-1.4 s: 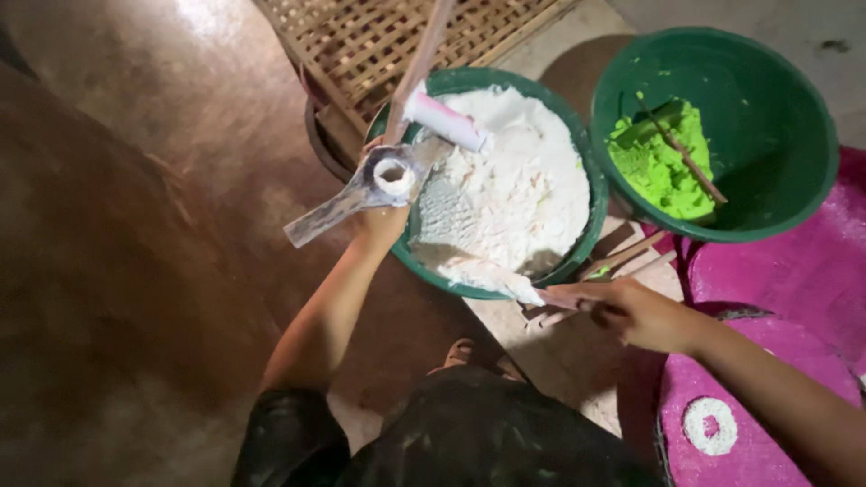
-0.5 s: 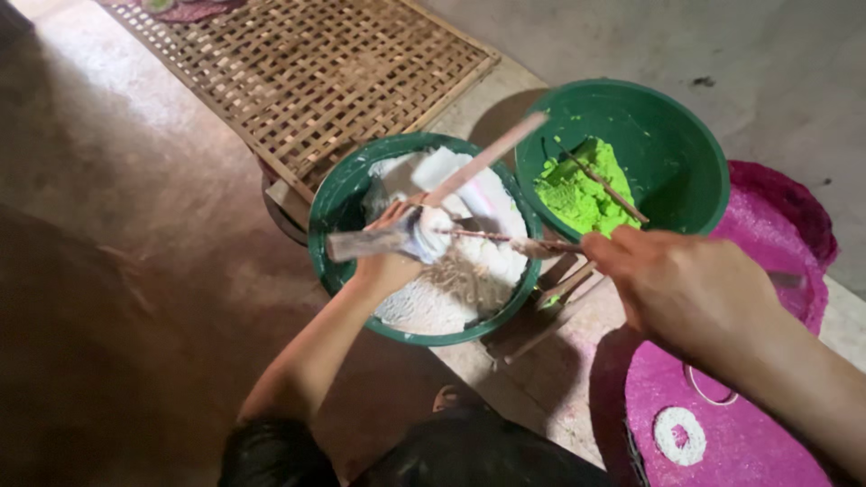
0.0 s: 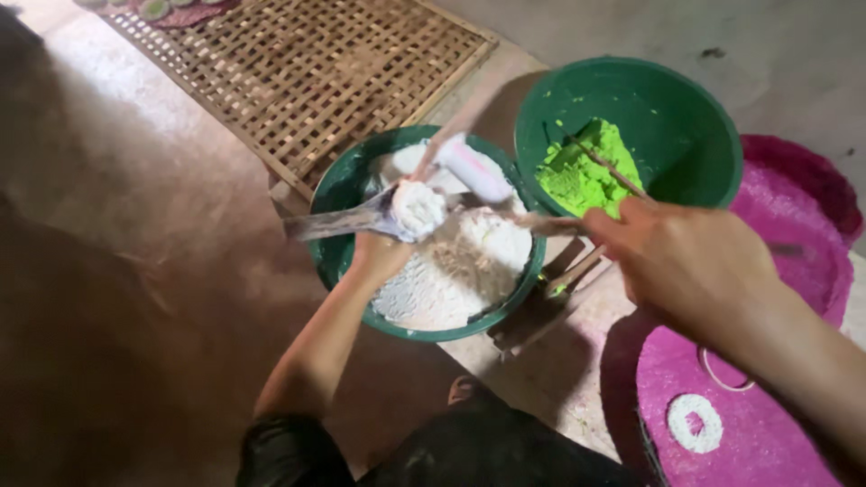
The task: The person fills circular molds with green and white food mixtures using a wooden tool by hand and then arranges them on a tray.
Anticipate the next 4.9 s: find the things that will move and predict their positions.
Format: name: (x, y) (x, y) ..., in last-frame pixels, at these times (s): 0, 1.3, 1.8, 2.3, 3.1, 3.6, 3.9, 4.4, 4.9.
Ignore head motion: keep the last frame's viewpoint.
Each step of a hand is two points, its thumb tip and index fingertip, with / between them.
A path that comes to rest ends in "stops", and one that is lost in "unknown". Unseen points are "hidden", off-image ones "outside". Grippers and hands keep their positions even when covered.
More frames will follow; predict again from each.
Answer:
wooden press base with brass barrel: (406, 212) (404, 186) (376, 149) (586, 318) (704, 395) (845, 442) outside (851, 423) (729, 388)
wooden press plunger with pink piston: (440, 153) (441, 120) (395, 81) (719, 254) (783, 450) outside outside outside (793, 386)
wooden-handled spatula: (575, 226) (495, 264) (474, 276) (429, 263) stops
thin pale ring mold: (728, 363) (728, 363) (728, 363) (728, 363) (728, 363) (728, 363) (728, 363) (689, 371) (688, 357)
round woven tray with pink liner: (744, 406) (744, 406) (744, 406) (744, 406) (744, 406) (710, 406) (722, 402) stops
left hand: (433, 214)/(433, 193) (424, 196)/(420, 159) (369, 131)/(357, 119) (572, 353)/(598, 345) (727, 446)/(720, 429) (638, 349)/(631, 290) (640, 364)/(672, 333) (650, 387)/(663, 381) (699, 275)/(731, 267)
right hand: (641, 244)/(621, 235) (511, 289)/(494, 250) (494, 299)/(471, 269) (766, 280)/(700, 211) outside/(837, 419) outside outside/(862, 476) outside/(821, 464) (825, 435)/(767, 473)

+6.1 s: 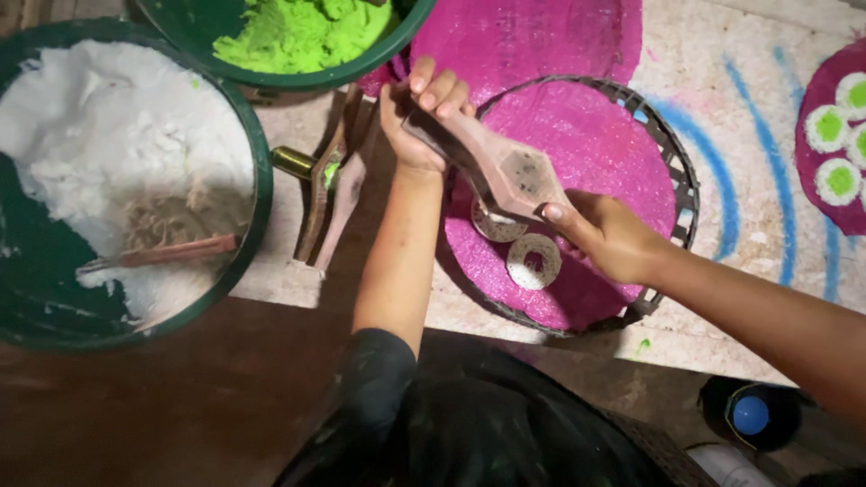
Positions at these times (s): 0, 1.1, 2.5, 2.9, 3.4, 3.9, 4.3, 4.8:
wooden press base with brass barrel: (487, 189) (691, 207) (524, 127) (542, 150) (803, 199) (724, 244) (496, 441) outside
wooden press plunger with pink piston: (517, 173) (751, 216) (548, 105) (582, 137) (852, 213) (767, 258) outside outside
thin pale ring mold: (499, 216) (540, 151) (527, 160) (527, 160) (539, 153) (566, 143) stops
left hand: (385, 87)/(414, 91) (534, 190)/(537, 90) (439, 21)/(451, 39) (466, 65)/(502, 66) (546, 183)/(518, 103) (609, 239)/(671, 134) (509, 442)/(535, 406) outside
right hand: (550, 206)/(548, 217) (795, 285)/(690, 231) (578, 132)/(588, 146) (629, 157)/(628, 183) outside/(775, 238) (754, 323)/(711, 295) outside/(656, 454) outside

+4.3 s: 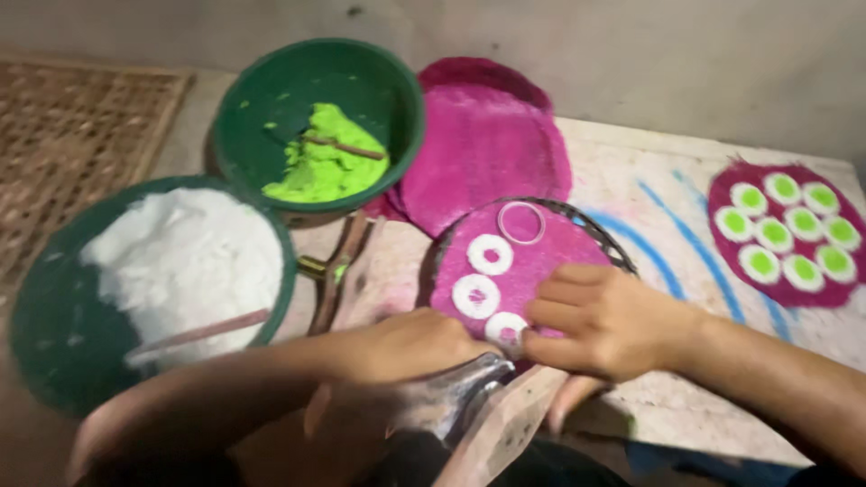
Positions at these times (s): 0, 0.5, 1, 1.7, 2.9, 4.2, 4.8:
wooden press base with brass barrel: (453, 392) (250, 463) (74, 340) (8, 365) (142, 301) (146, 308) (135, 323)
wooden press plunger with pink piston: (511, 426) (334, 482) (51, 232) outside (141, 243) (154, 242) (166, 247)
wooden-handled spatula: (200, 334) (200, 334) (200, 334) (179, 314) (212, 260) (220, 245) (184, 220)
left hand: (461, 389)/(482, 367) (262, 467)/(281, 415) (88, 358)/(119, 319) (38, 337)/outside (178, 304)/(154, 275) (171, 296)/(138, 267) (162, 314)/(153, 289)
right hand: (552, 423)/(538, 345) (364, 479)/(380, 435) (125, 201)/(58, 182) (189, 317)/(188, 316) (239, 267)/(208, 265) (197, 284)/(187, 279) (169, 250)/(158, 258)

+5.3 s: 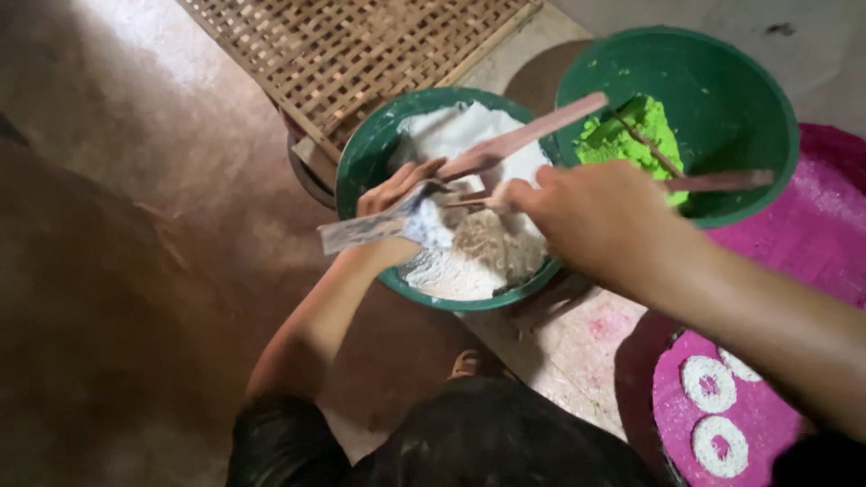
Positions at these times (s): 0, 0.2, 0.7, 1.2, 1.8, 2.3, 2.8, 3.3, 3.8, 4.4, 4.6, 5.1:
wooden press base with brass barrel: (422, 216) (427, 222) (405, 171) (386, 142) (560, 305) (660, 422) (819, 433) outside (856, 452) (724, 402) (739, 403) (718, 349)
wooden press plunger with pink piston: (484, 160) (484, 176) (432, 107) (401, 86) (777, 303) outside outside outside outside (802, 439) (812, 420) (756, 346)
wooden-handled spatula: (595, 191) (552, 230) (488, 255) (481, 252) (458, 244) stops
thin pale ring mold: (805, 352) (805, 352) (805, 352) (805, 352) (805, 352) (805, 352) (805, 352) (700, 330) (703, 364) (698, 362) stops
left hand: (443, 224)/(435, 170) (450, 226)/(455, 177) (428, 180)/(415, 146) (404, 147)/(388, 118) (570, 345)/(576, 300) (691, 468)/(688, 441) (781, 360)/(811, 343) (641, 347)/(641, 321) (673, 392)/(689, 357) (739, 290)/(784, 304) (742, 295)/(805, 284) (675, 235)/(692, 244)
right hand: (559, 217)/(540, 210) (497, 239)/(485, 227) (491, 260)/(477, 240) (486, 266)/(473, 267) (812, 321)/(794, 222) outside/(822, 454) outside outside outside/(836, 486) outside/(723, 470) (827, 476)/(742, 486) (794, 387)/(771, 424)

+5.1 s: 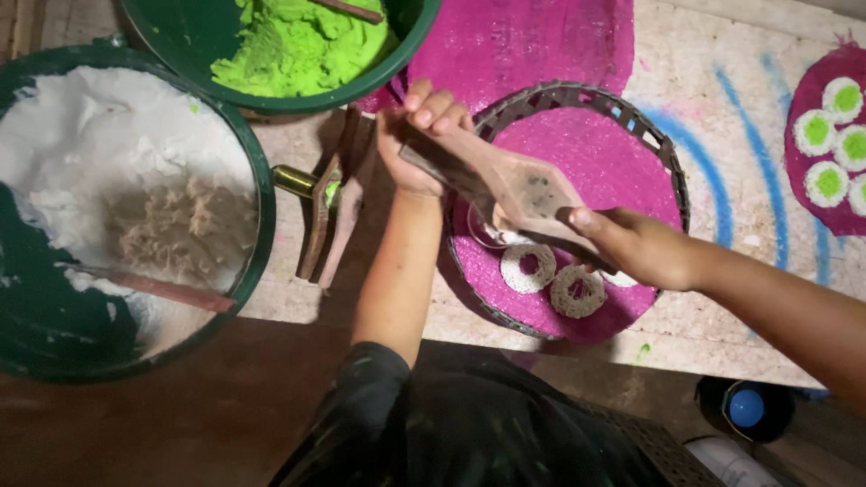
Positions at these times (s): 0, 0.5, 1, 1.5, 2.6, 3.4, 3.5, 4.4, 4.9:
wooden press base with brass barrel: (498, 214) (509, 199) (505, 222) (675, 203) (561, 156) (548, 146) (546, 150) (754, 230) (775, 271)
wooden press plunger with pink piston: (528, 189) (542, 183) (535, 202) (746, 217) (590, 128) (568, 123) (565, 130) (794, 243) (817, 288)
thin pale ring mold: (492, 223) (492, 223) (492, 223) (506, 218) (543, 168) (543, 168) (543, 168) (554, 168) (588, 216)
left hand: (386, 115)/(411, 112) (414, 107)/(436, 106) (405, 120)/(441, 123) (504, 255)/(516, 172) (440, 26)/(480, 54) (440, 8)/(469, 47) (439, 20)/(466, 56) (554, 199)/(543, 123) (574, 247)/(571, 205)
right hand: (573, 212)/(581, 236) (579, 208)/(587, 240) (577, 225)/(571, 250) (796, 269)/(685, 248) (627, 147)/(622, 194) (597, 146)/(596, 166) (596, 154)/(592, 182) (811, 300)/(722, 263) (815, 351)/(730, 304)

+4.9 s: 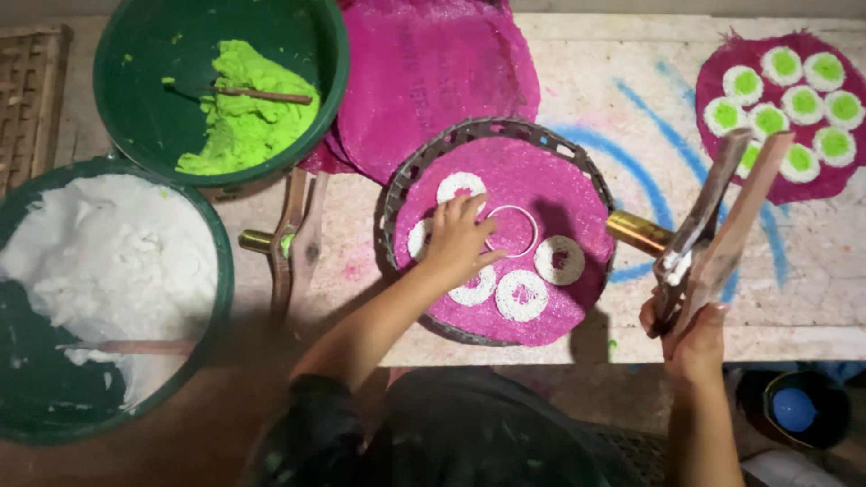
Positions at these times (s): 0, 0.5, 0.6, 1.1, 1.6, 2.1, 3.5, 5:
wooden press base with brass barrel: (681, 248) (416, 270) (320, 322) (188, 483) (21, 381) outside (49, 360) (30, 316)
wooden press plunger with pink piston: (720, 254) (449, 314) (387, 346) outside outside outside (36, 301) outside
wooden-handled spatula: (130, 346) (130, 346) (130, 346) (130, 346) (130, 346) (151, 272) (84, 298) (125, 284)
left hand: (504, 260)/(496, 225) (451, 343)/(459, 301) (434, 412)/(426, 406) (236, 477)/(248, 424) (33, 392)/(69, 354) outside (72, 346)/(29, 326) (50, 311)/(5, 290)
right hand: (730, 312)/(660, 289) (499, 360)/(516, 289) (449, 390)/(455, 303) outside/(257, 466) (22, 245)/outside (154, 295)/(165, 291) (86, 328)/(49, 330) (160, 285)/(117, 282)

